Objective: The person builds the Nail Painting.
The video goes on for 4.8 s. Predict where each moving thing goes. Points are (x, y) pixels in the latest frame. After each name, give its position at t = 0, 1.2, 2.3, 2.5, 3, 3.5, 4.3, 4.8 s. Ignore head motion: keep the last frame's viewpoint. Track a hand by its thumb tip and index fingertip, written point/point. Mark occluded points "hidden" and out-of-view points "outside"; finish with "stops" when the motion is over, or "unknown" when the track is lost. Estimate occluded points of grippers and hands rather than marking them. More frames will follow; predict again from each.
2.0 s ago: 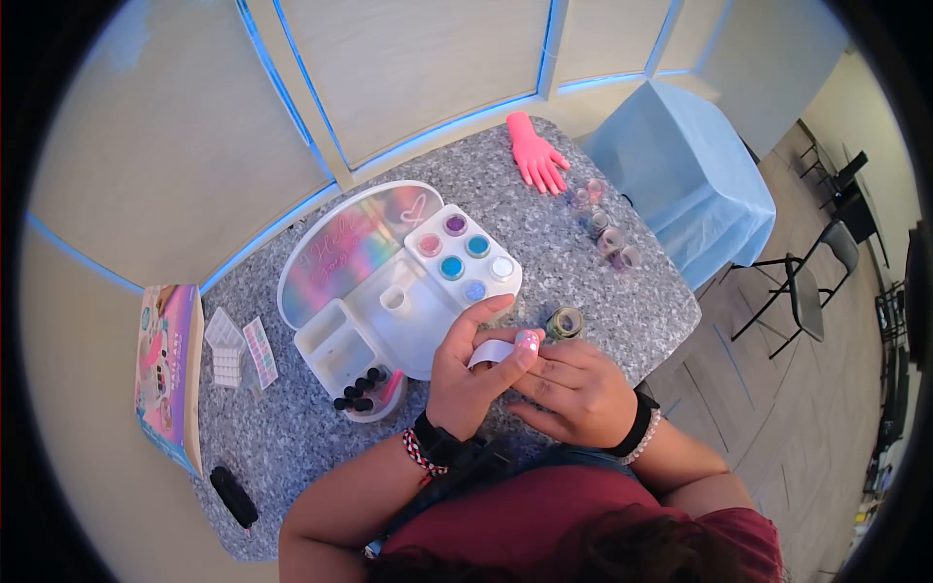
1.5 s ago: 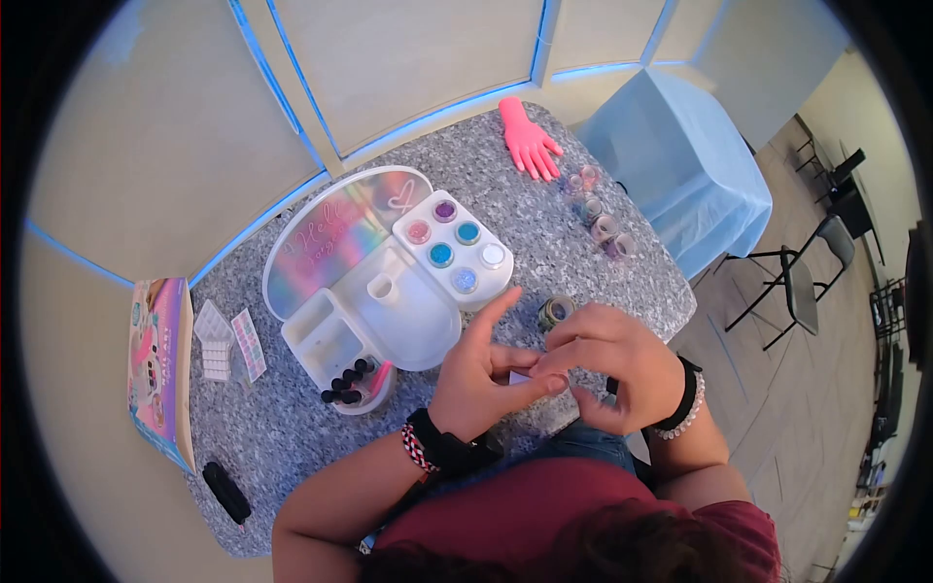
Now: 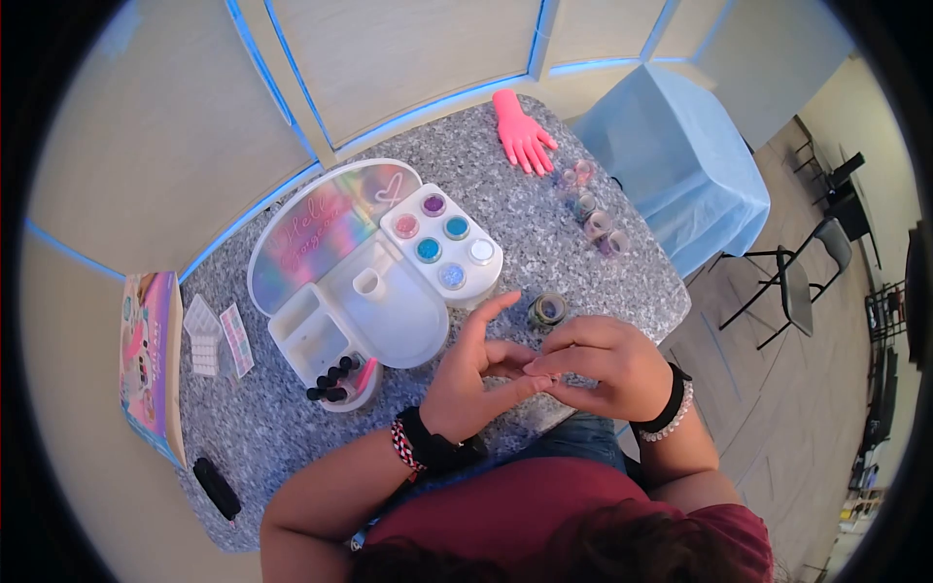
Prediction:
pink patterned sticker roll: (536, 373) (552, 306) hidden hidden hidden hidden hidden hidden
pink flower sticker roll: (580, 172) (580, 172) (573, 153) (533, 303) (514, 339) (518, 342) (526, 386) (527, 352)
left hand: (538, 374)/(509, 294) (530, 363)/(514, 287) (515, 345)/(504, 280) (510, 339)/(498, 276) (519, 357)/(512, 307) (516, 353)/(513, 312) (527, 384)/(543, 340) (520, 358)/(535, 333)
right hand: (554, 381)/(544, 364) (566, 312)/(555, 288) (577, 160)/(575, 133) (546, 297)/(522, 248) (538, 342)/(524, 300) (592, 320)/(609, 276) (511, 388)/(476, 358) (547, 370)/(550, 347)

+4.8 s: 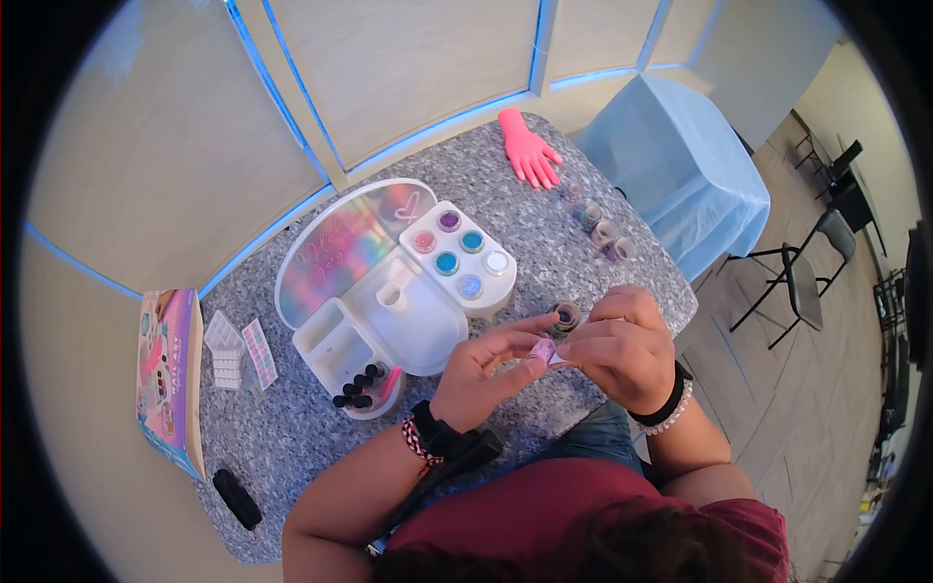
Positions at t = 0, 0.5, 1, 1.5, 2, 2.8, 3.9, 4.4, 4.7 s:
pink flower sticker roll: (544, 351) (549, 369) (567, 314) (571, 317) hidden hidden hidden hidden hidden
green sticker roll: (563, 319) (563, 319) (563, 319) (563, 319) (558, 329) (564, 326) hidden (340, 366) (340, 366)
lilac checked sticker roll: (618, 249) (618, 249) (618, 249) (618, 249) (618, 249) (618, 249) hidden (596, 279) (557, 333)
left hand: (537, 359)/(549, 336) (544, 374)/(550, 352) (542, 358)/(546, 336) (541, 356)/(545, 337) (540, 356)/(545, 338) (554, 370)/(557, 329) (334, 383)/(335, 357) (493, 353)/(489, 309) (544, 352)/(533, 319)
right hand: (562, 367)/(564, 344) (556, 372)/(547, 352) (575, 320)/(575, 306) (577, 322)/(575, 310) (564, 326)/(576, 317) (570, 337)/(565, 305) (608, 297)/(607, 238) (602, 291)/(609, 238) (569, 349)/(587, 287)

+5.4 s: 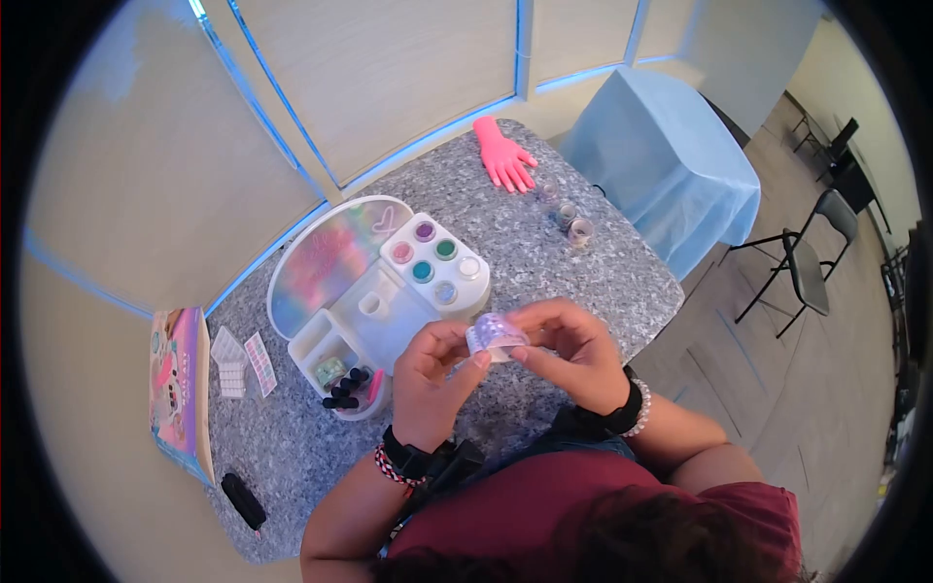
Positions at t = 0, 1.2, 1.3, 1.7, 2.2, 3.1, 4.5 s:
lilac checked sticker roll: (496, 334) (511, 362) (509, 357) (490, 345) (487, 343) (502, 347) (479, 334)
pale patterned sticker roll: (580, 232) (580, 232) (583, 229) (506, 341) (495, 345) (514, 349) (487, 341)
left hand: (482, 352)/(474, 327) (491, 357)/(496, 346) (485, 352)/(491, 340) (473, 343)/(477, 333) (482, 348)/(479, 337) (481, 351)/(482, 333) (478, 349)/(471, 329)
right hand: (520, 353)/(511, 312) (569, 235)/(582, 205) (582, 229)/(591, 196) (526, 339)/(515, 311) (513, 366)/(494, 347) (509, 342)/(504, 307) (489, 350)/(484, 304)

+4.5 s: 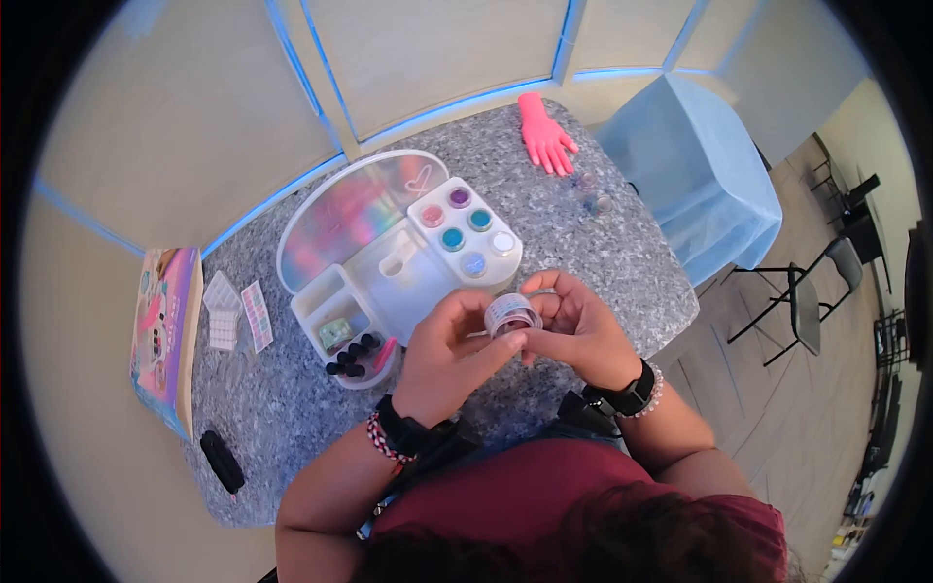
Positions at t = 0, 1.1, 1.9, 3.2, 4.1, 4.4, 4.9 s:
lilac checked sticker roll: (510, 315) (486, 326) (468, 327) (472, 336) (467, 357) (471, 357) (479, 358)
teal sticker roll: (593, 204) (576, 251) (508, 333) hidden hidden hidden hidden
purple and blue sticker roll: (580, 184) (580, 184) (580, 184) (580, 184) (526, 314) (497, 340) (490, 346)
left hand: (513, 331)/(506, 309) (483, 337)/(471, 306) (477, 334)/(466, 305) (477, 334)/(477, 306) (494, 362)/(480, 333) (495, 353)/(482, 320) (488, 362)/(475, 304)
right hand: (522, 334)/(520, 285) (569, 264)/(567, 239) (512, 348)/(493, 321) (493, 360)/(477, 311) (527, 327)/(506, 293) (504, 356)/(481, 323) (533, 330)/(512, 313)

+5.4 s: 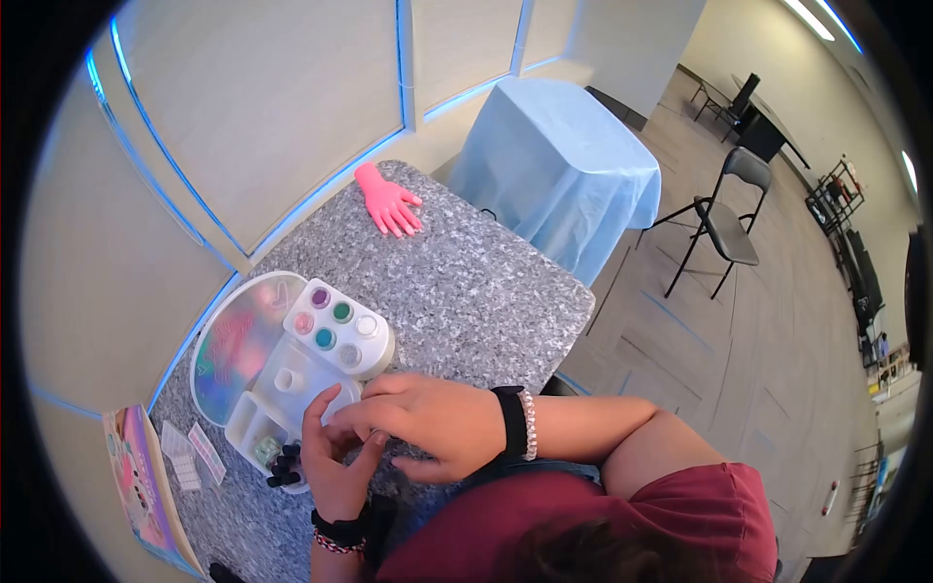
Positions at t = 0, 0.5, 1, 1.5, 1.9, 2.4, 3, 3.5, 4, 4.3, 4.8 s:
lilac checked sticker roll: (367, 440) hidden hidden hidden (381, 431) (387, 427) (381, 445) (258, 431) (274, 432) stops
left hand: (382, 433)/(334, 382) (357, 427)/(321, 383) (374, 442)/(337, 384) (389, 446)/(344, 388) (393, 445)/(357, 392) (388, 441)/(360, 395) (378, 459)/(359, 432) (257, 446)/(238, 429) (274, 441)/(260, 426) (255, 449)/(242, 426) (195, 459)/(183, 445)
right hand: (397, 458)/(341, 418) (381, 438)/(344, 417) (381, 420)/(355, 396) (393, 439)/(366, 436) (403, 429)/(388, 419) (411, 436)/(385, 427) (397, 433)/(380, 423) (415, 375)/(396, 382) (411, 371)/(391, 378) (410, 373)/(390, 380) (415, 366)/(399, 373)

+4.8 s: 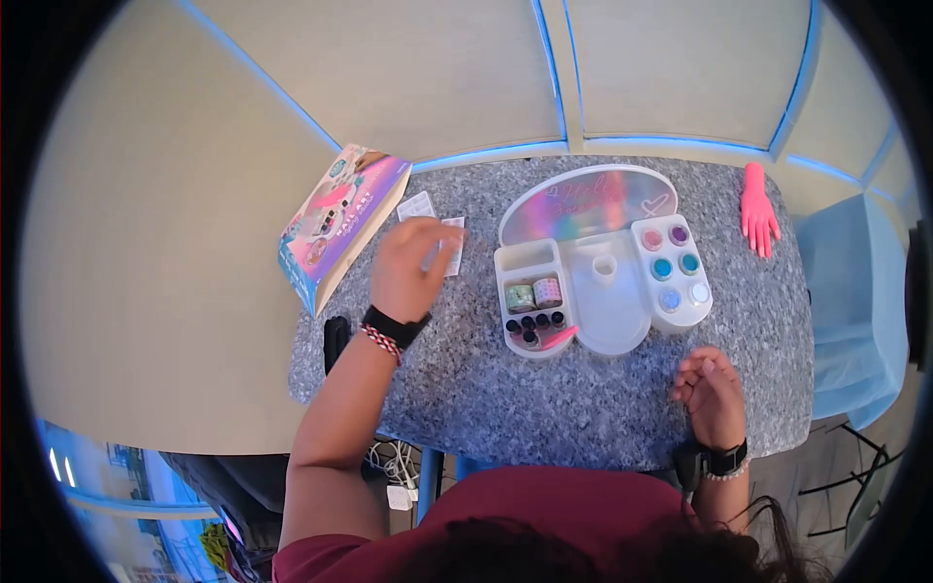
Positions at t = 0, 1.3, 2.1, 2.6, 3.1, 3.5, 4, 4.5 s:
clear tray of false nails: (415, 207) (472, 222) (519, 239) (519, 239) (519, 239) (518, 241) (509, 249) (506, 254)
clear tray of white false nails: (420, 248) (420, 248) (420, 248) (420, 262) (524, 225) (512, 232) (502, 245) (505, 240)
clear plastic sheet: hidden hidden hidden hidden hidden hidden (394, 274) (460, 259)
left hand: (452, 245)/(454, 227) (488, 229)/(454, 187) (429, 262)/(410, 224) (414, 259)/(398, 250) (433, 263)/(416, 239) (429, 290)/(424, 248) (397, 295)/(376, 244) (466, 296)/(414, 231)
right hand: (704, 359)/(688, 351) (717, 362)/(703, 358) (724, 360)/(712, 356) (625, 328)/(614, 292) (543, 230)/(544, 216) (541, 243)/(541, 239) (523, 242)/(518, 227) (510, 243)/(506, 236)

